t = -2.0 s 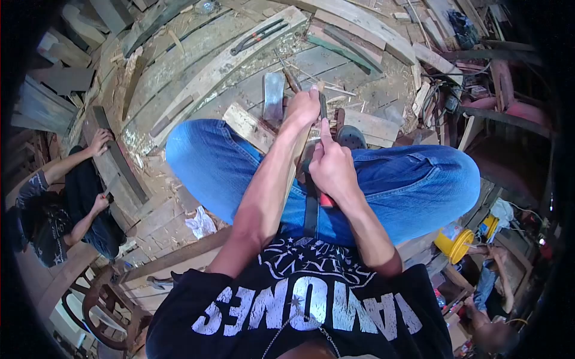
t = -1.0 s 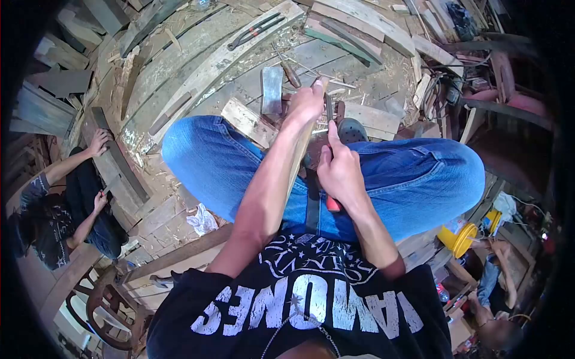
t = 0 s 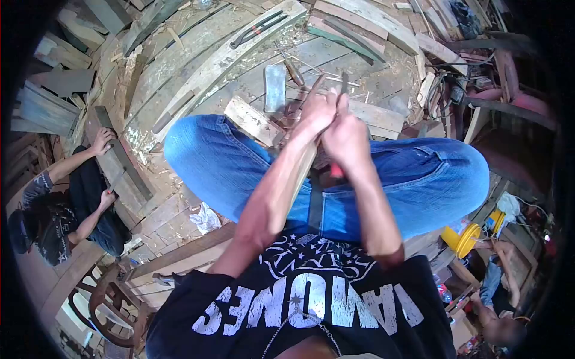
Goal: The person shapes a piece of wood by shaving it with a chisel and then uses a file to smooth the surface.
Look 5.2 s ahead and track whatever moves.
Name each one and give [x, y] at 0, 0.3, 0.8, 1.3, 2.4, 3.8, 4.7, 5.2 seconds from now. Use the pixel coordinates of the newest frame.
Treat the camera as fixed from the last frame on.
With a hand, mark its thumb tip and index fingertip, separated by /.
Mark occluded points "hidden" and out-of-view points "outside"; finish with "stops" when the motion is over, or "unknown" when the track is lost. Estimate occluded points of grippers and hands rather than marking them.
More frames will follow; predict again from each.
long light wooden stick: [305, 162] [303, 151] [305, 151] [307, 166] [306, 150] [311, 146] [308, 142] [311, 149]
chisel with red and black handle: [341, 122] [355, 118] [337, 142] [366, 104] [338, 136] [346, 150] [363, 140] [345, 152]
left hand: [332, 86]/[329, 105] [322, 84]/[326, 107] [327, 82]/[323, 105] [336, 99]/[329, 123] [322, 71]/[331, 97] [327, 73]/[339, 94] [322, 74]/[329, 101] [328, 73]/[333, 105]
right hand: [333, 116]/[340, 97] [350, 115]/[360, 95] [332, 143]/[337, 118] [353, 106]/[374, 85] [333, 139]/[341, 110] [339, 165]/[348, 130] [357, 148]/[366, 116] [342, 162]/[348, 129]

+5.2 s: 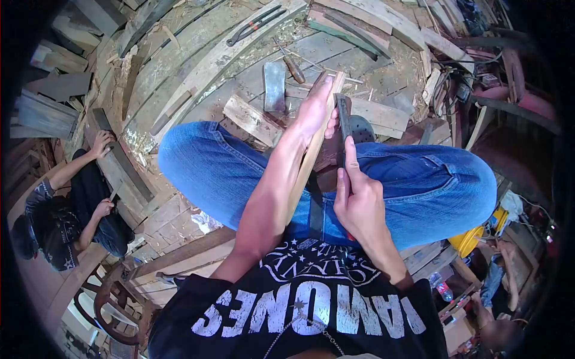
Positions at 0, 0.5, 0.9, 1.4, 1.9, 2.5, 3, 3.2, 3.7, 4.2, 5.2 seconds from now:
long light wooden stick: [311, 156] [316, 162] [318, 154] [319, 157] [311, 157] [320, 177] [322, 157] [323, 155] [326, 176] [322, 155] [322, 157]
chisel with red and black handle: [347, 162] [365, 124] [357, 160] [351, 160] [344, 150] [398, 111] [358, 161] [356, 165] [373, 129] [353, 158] [368, 135]
left hand: [328, 75]/[334, 109] [334, 85]/[339, 125] [330, 82]/[345, 112] [335, 83]/[342, 118] [325, 74]/[338, 103] [349, 108]/[350, 125] [338, 88]/[347, 119] [342, 86]/[351, 121] [350, 107]/[355, 142] [339, 87]/[345, 115] [337, 93]/[347, 125]
right hand: [343, 172]/[350, 137] [362, 124]/[372, 94] [353, 170]/[363, 135] [347, 176]/[352, 141] [339, 159]/[346, 127] [390, 103]/[406, 80] [355, 177]/[364, 140] [351, 182]/[361, 145] [369, 130]/[380, 106] [350, 174]/[358, 140] [363, 139]/[373, 114]

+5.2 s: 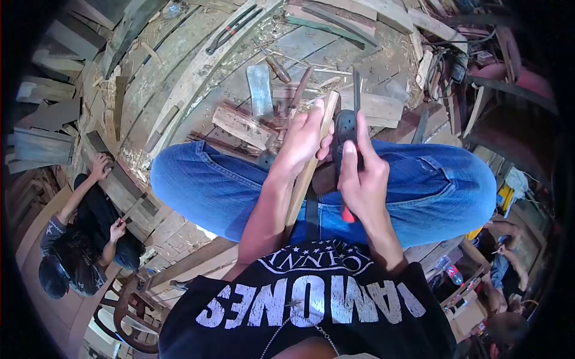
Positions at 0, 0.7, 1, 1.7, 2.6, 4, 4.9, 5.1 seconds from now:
long light wooden stick: [308, 169] [322, 178] [323, 182] [309, 194] [254, 178] [265, 185] [277, 177] [281, 176]
chisel with red and black handle: [354, 142] [379, 132] [381, 134] [367, 143] [299, 157] [290, 153] [310, 161] [316, 159]
left hand: [318, 99]/[331, 132] [324, 113]/[342, 161] [321, 124]/[344, 170] [301, 131]/[351, 141] [231, 91]/[265, 117] [249, 90]/[271, 118] [271, 86]/[291, 107] [282, 94]/[300, 106]
right hand: [349, 147]/[358, 118] [347, 136]/[358, 110] [348, 144]/[351, 124] [327, 169]/[328, 140] [296, 166]/[294, 142] [287, 163]/[289, 125] [305, 166]/[306, 131] [311, 160]/[313, 126]

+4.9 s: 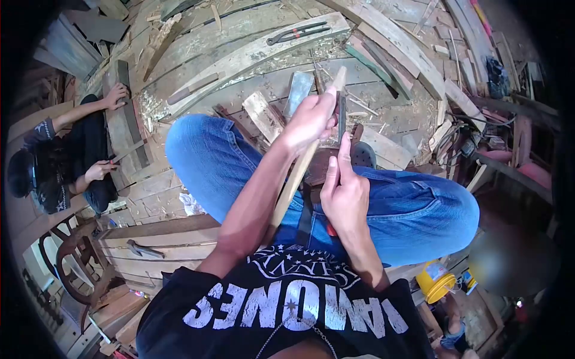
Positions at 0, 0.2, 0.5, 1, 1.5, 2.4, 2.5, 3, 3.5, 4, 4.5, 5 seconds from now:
chisel with red and black handle: [340, 159] [345, 159] [345, 157] [347, 158] [342, 157] [341, 159] [339, 156] [339, 145] [339, 153] [339, 147] [340, 149] [333, 141]
left hand: [333, 88]/[339, 111] [338, 98]/[345, 114] [337, 99]/[343, 110] [340, 101]/[342, 111] [331, 90]/[340, 112] [335, 92]/[338, 119] [334, 92]/[337, 118] [325, 84]/[330, 112] [331, 84]/[335, 110] [332, 80]/[335, 106] [328, 79]/[336, 104] [327, 78]/[337, 106]
right hand: [334, 161]/[346, 133] [341, 158]/[353, 131] [340, 159]/[352, 131] [343, 159]/[353, 134] [338, 161]/[350, 131] [335, 161]/[348, 133] [333, 158]/[346, 129] [331, 152]/[347, 121] [332, 155]/[346, 128] [334, 148]/[349, 120] [331, 148]/[347, 124] [324, 143]/[343, 115]

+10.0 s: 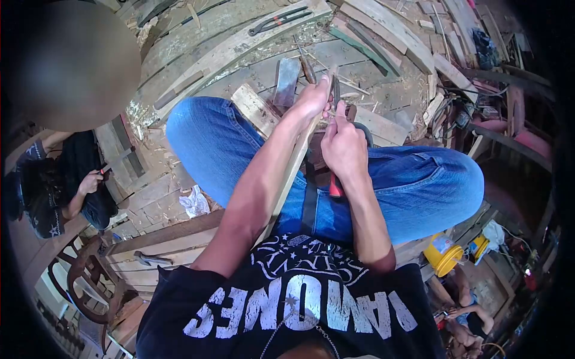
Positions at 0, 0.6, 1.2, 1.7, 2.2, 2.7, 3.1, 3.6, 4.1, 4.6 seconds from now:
long light wooden stick: [300, 151] [303, 157] [303, 145] [311, 167] [304, 147] [306, 148] [305, 149] [299, 154] [315, 164] [312, 140]
chisel with red and black handle: [336, 132] [357, 115] [342, 135] [355, 125] [349, 145] [348, 141] [347, 141] [339, 127] [394, 106] [364, 140]
left hand: [326, 75]/[334, 98] [334, 91]/[338, 97] [329, 72]/[333, 101] [347, 103]/[346, 128] [332, 78]/[336, 108] [337, 81]/[338, 107] [336, 83]/[336, 109] [330, 77]/[332, 105] [353, 110]/[352, 134] [337, 76]/[340, 106]
right hand: [333, 123]/[340, 108] [356, 105]/[368, 95] [338, 129]/[347, 106] [353, 107]/[358, 100] [347, 138]/[353, 117] [345, 136]/[354, 110] [345, 134]/[350, 112] [333, 122]/[345, 101] [366, 97]/[373, 76] [363, 135]/[370, 110]

